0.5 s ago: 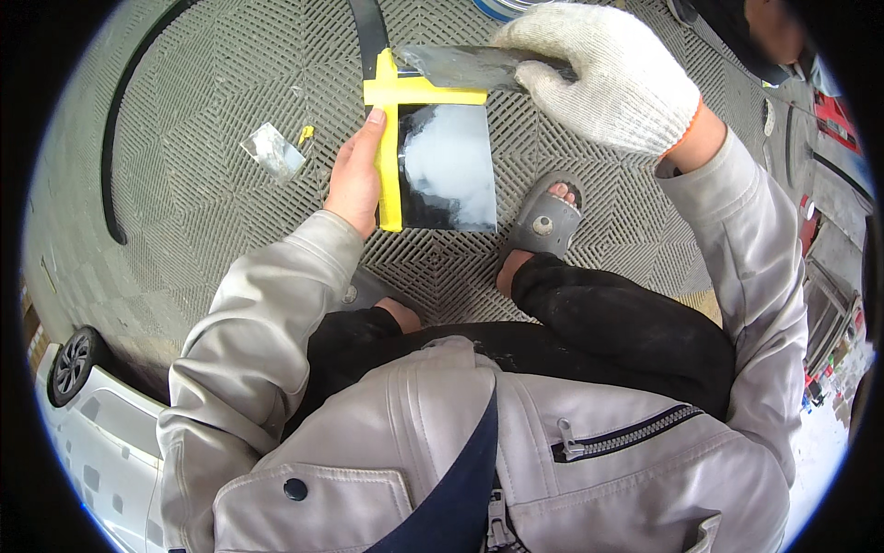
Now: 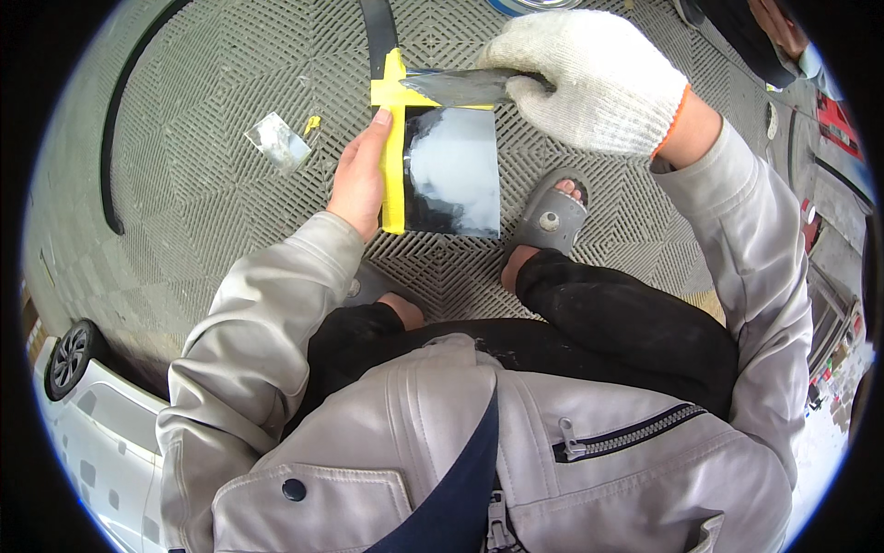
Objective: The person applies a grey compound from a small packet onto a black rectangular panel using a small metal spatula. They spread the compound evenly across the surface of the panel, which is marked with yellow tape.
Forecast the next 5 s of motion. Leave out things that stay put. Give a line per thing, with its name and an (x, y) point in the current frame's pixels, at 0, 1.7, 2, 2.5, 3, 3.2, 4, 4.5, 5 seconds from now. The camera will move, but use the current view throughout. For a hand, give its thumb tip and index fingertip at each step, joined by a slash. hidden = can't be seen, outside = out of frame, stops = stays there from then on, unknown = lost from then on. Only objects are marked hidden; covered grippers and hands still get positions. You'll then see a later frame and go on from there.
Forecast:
long metal spatula blade: (470, 87) (489, 81) (512, 27) outside (555, 2) (643, 2) (566, 22) (528, 36) outside
metal mixing plate with grey compound: (279, 142) (287, 145) (242, 79) outside outside outside outside outside outside
left hand: (382, 111)/(409, 123) (275, 152)/(275, 157) (240, 97)/(244, 81) outside outside outside outside outside (414, 0)/outside
right hand: (545, 76)/(527, 68) (516, 78)/(494, 60) (534, 14)/(513, 13) outside (575, 26)/outside outside (581, 1)/outside (547, 12)/(529, 10) (547, 20)/outside

